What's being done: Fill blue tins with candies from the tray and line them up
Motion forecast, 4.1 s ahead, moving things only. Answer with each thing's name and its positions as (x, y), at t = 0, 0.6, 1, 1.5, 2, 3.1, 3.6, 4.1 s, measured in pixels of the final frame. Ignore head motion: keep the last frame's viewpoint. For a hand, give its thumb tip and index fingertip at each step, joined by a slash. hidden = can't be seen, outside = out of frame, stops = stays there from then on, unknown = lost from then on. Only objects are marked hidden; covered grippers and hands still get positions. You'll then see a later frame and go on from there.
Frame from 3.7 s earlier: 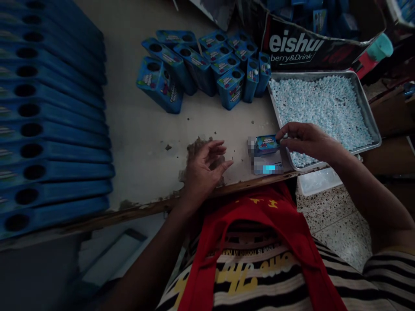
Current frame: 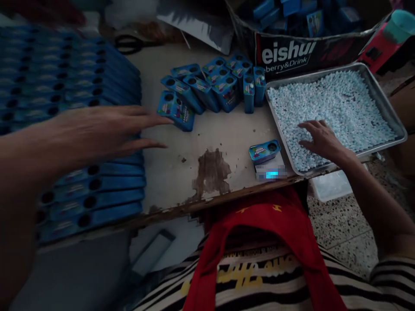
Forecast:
left hand: (160, 152)/(169, 126) (225, 161)/(229, 148) (261, 170)/(246, 146) (268, 165)/(255, 147) (266, 163)/(256, 149) unknown

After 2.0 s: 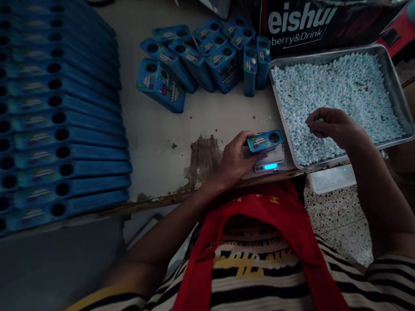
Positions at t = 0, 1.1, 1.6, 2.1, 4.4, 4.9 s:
blue candy tin: (263, 61) (263, 61) (263, 61) (263, 61) (274, 94) (275, 146)
right hand: (301, 127)/(309, 124) (274, 139)/(272, 135) (269, 142)/(276, 136) (261, 132)/(269, 130) (294, 103)/(290, 99) (289, 151)/(283, 152)

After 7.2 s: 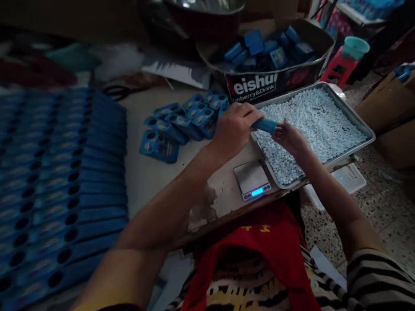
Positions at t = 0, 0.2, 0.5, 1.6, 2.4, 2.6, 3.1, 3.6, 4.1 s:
blue candy tin: (263, 124) (268, 116) (269, 121) (248, 171) stops
left hand: (252, 124)/(263, 118) (256, 113)/(268, 110) (255, 117)/(264, 114) unknown

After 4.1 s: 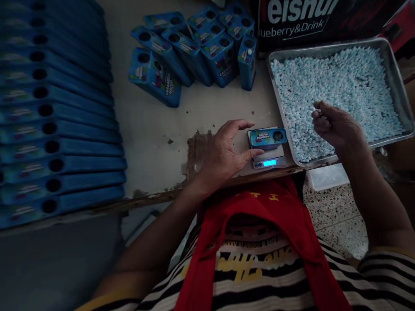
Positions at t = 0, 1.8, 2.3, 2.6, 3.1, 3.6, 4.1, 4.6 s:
blue candy tin: (154, 78) (154, 78) (154, 78) (154, 78) (158, 79) (229, 118) (266, 142) (263, 139)

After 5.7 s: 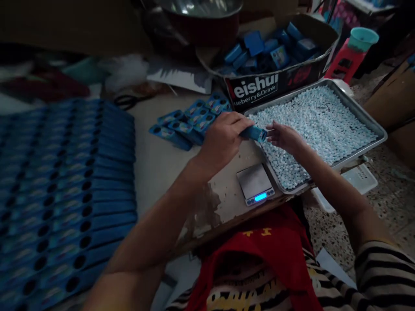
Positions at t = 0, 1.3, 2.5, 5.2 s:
blue candy tin: (253, 132) (248, 172) (249, 175) hidden
handful of pale blue candies: (268, 137) (276, 134) (277, 155) hidden
left hand: (243, 135)/(255, 127) (250, 180)/(236, 172) (208, 197)/(199, 190) (68, 88)/(46, 82)
right hand: (271, 121)/(269, 129) (271, 126)/(272, 125) (264, 152)/(273, 151) unknown

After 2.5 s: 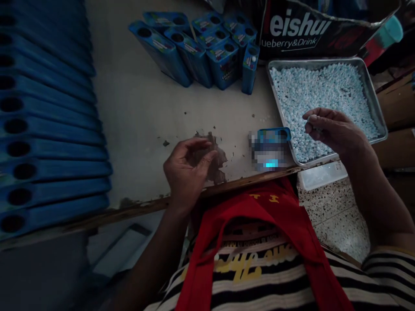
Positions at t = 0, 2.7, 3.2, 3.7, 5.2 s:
blue candy tin: (161, 54) (161, 54) (166, 51) hidden (265, 137)
handful of pale blue candies: (313, 124) hidden hidden hidden (321, 112)
left hand: (216, 151)/(205, 141) outside (202, 77)/(149, 24) unknown

